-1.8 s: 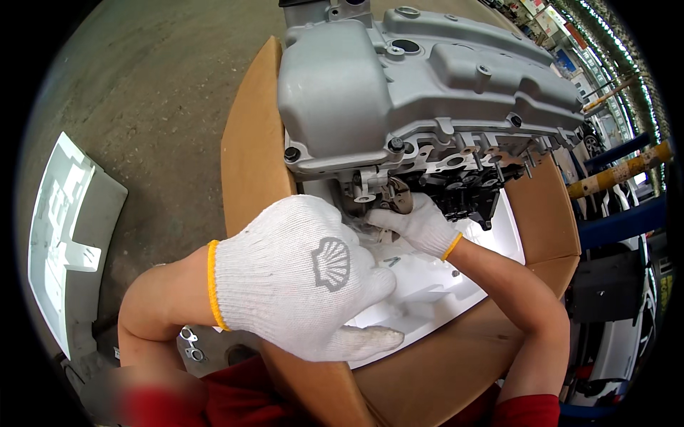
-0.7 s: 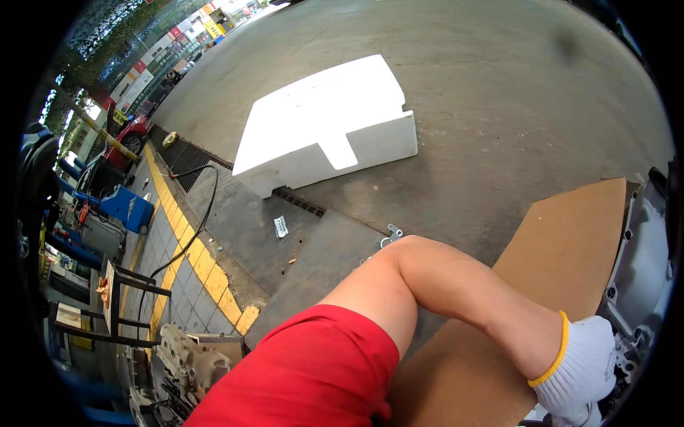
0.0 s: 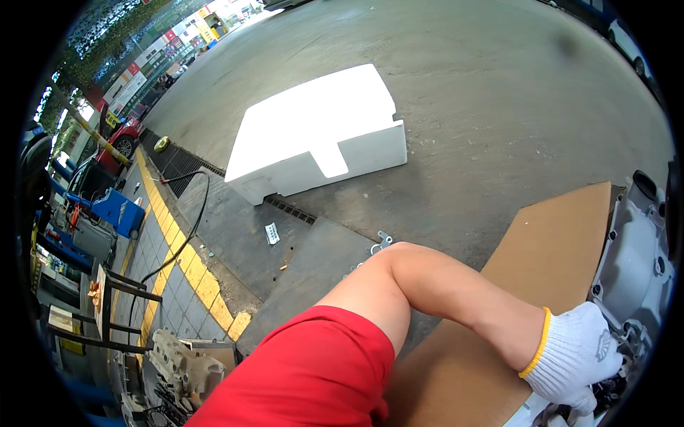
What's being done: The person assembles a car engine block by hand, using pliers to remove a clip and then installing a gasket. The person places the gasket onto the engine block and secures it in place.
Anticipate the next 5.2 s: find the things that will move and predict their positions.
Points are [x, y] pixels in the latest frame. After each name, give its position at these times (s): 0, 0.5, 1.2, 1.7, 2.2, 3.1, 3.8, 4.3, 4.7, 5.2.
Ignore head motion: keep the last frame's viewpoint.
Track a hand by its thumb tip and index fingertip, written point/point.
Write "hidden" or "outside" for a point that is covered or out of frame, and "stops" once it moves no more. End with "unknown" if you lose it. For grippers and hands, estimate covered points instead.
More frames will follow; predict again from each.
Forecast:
metal locking pliers: hidden [586, 370] [586, 364] [589, 360] [579, 358] [591, 367] [583, 363] [582, 360] [588, 360] [580, 357]
left hand: [583, 414]/[583, 391] outside/[489, 411] outside/[492, 415] outside/[496, 411] outside/[496, 410] outside/[495, 412] outside/[495, 419] outside/[492, 417] stops
right hand: [548, 426]/[551, 406] [571, 384]/[567, 381] [574, 376]/[575, 376] [576, 371]/[591, 375] [560, 356]/[563, 353] [575, 383]/[579, 385] [568, 372]/[568, 378] [562, 367]/[571, 367] [575, 371]/[576, 384] [565, 362]/[561, 375]

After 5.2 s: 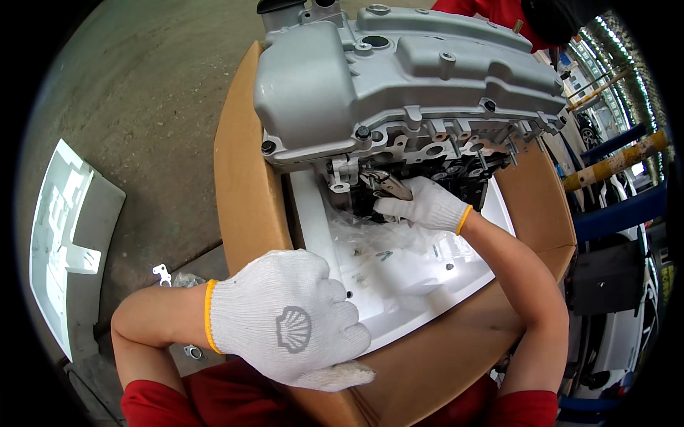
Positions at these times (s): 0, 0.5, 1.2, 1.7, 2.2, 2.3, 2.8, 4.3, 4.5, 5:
right hand: [375, 207]/[392, 212] [385, 204]/[413, 193] [388, 202]/[417, 193] [366, 205]/[377, 218] [384, 201]/[408, 193] [380, 200]/[403, 192] [376, 198]/[391, 209] [375, 203]/[397, 197] [357, 206]/[366, 211] [376, 200]/[403, 203]

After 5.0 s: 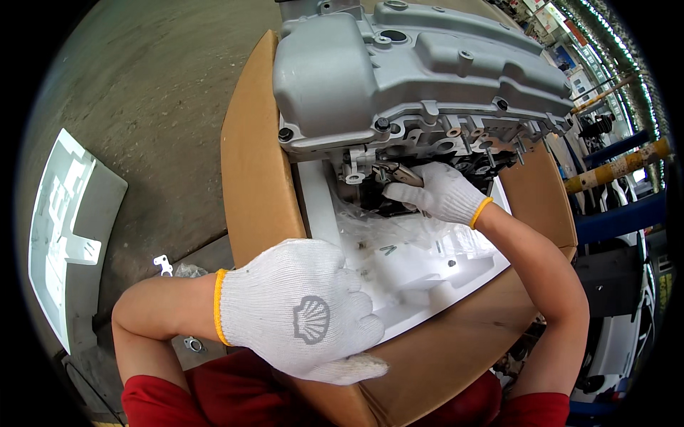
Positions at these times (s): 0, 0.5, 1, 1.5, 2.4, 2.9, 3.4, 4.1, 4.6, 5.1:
left hand: [372, 367]/[336, 332] [360, 361]/[344, 332] [360, 361]/[348, 333] [361, 359]/[343, 332] [376, 366]/[334, 333] [373, 365]/[343, 333] [374, 364]/[335, 330] [362, 361]/[349, 332] [375, 368]/[336, 329] [376, 365]/[335, 325]
right hand: [384, 194]/[410, 197] [371, 198]/[384, 211] [372, 196]/[388, 188] [381, 196]/[408, 201] [376, 199]/[399, 190] [373, 198]/[393, 202] [357, 197]/[361, 198] [363, 201]/[381, 199] [374, 197]/[395, 193] [360, 198]/[367, 204]

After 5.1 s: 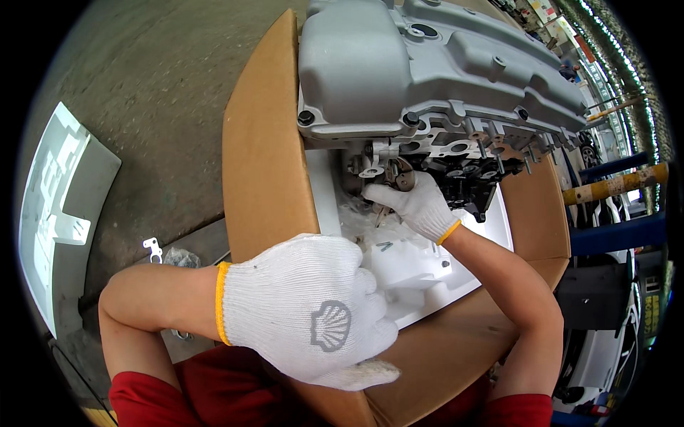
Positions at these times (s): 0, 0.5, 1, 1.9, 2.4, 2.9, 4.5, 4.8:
metal locking pliers: [400, 175] [400, 175] [401, 174] [393, 174] [395, 174] [397, 173] [405, 248] [397, 271]
left hand: [383, 366]/[341, 325] [384, 365]/[345, 332] [374, 371]/[339, 333] [363, 364]/[334, 327] [363, 364]/[333, 327] [370, 364]/[331, 329] [398, 292]/[414, 249] [379, 278]/[357, 257]
right hand: [367, 192]/[371, 198] [363, 200]/[369, 198] [373, 192]/[391, 183] [362, 189]/[364, 180] [373, 195]/[395, 179] [370, 195]/[385, 183] [380, 266]/[382, 237] [377, 306]/[366, 262]

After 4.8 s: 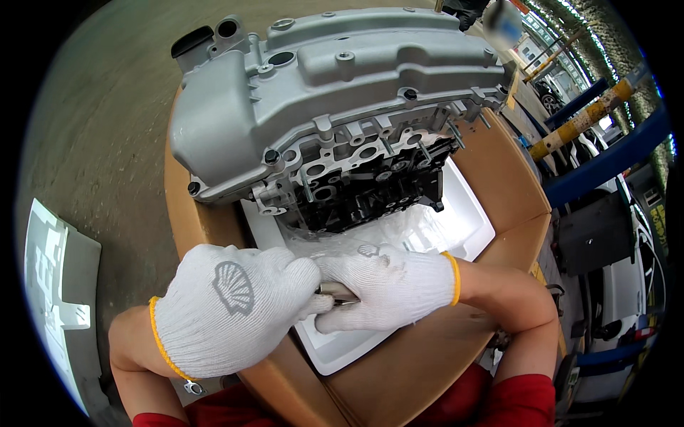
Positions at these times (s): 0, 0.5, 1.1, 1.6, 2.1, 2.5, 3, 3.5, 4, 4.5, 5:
metal locking pliers: [336, 291] [352, 228] [351, 200] [341, 203] [339, 198] [343, 191] [333, 196] [342, 192] stops
left hand: [311, 304]/[286, 289] [325, 309]/[310, 268] [325, 372]/[265, 348] [326, 369]/[273, 345] [324, 367]/[277, 344] [334, 365]/[279, 344] stops
right hand: [330, 328]/[311, 289] [354, 259]/[353, 256] [345, 226]/[357, 224] [334, 228]/[342, 227] [331, 222]/[346, 223] [333, 216]/[351, 213] [312, 225]/[321, 215] [328, 217]/[340, 198] [325, 220]/[346, 201] [310, 221]/[320, 208] [313, 219]/[330, 203]

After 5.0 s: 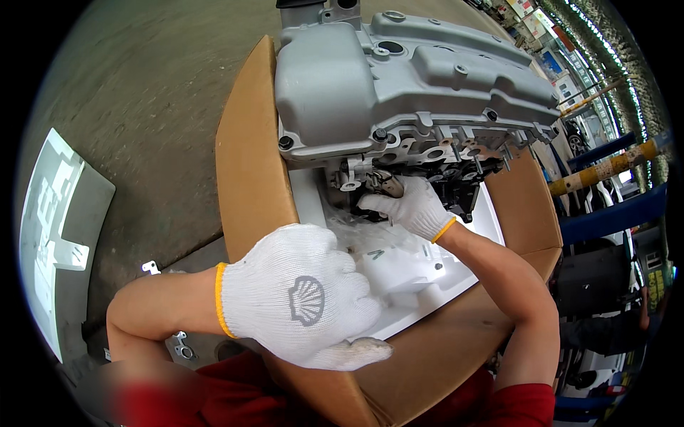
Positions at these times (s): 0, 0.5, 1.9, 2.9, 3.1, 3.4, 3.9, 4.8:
right hand: [360, 203]/[373, 192] [369, 202]/[390, 195] [372, 201]/[387, 194] [354, 202]/[363, 196] [360, 206]/[369, 195] [368, 204]/[385, 189] [370, 207]/[385, 191] [357, 202]/[367, 186]

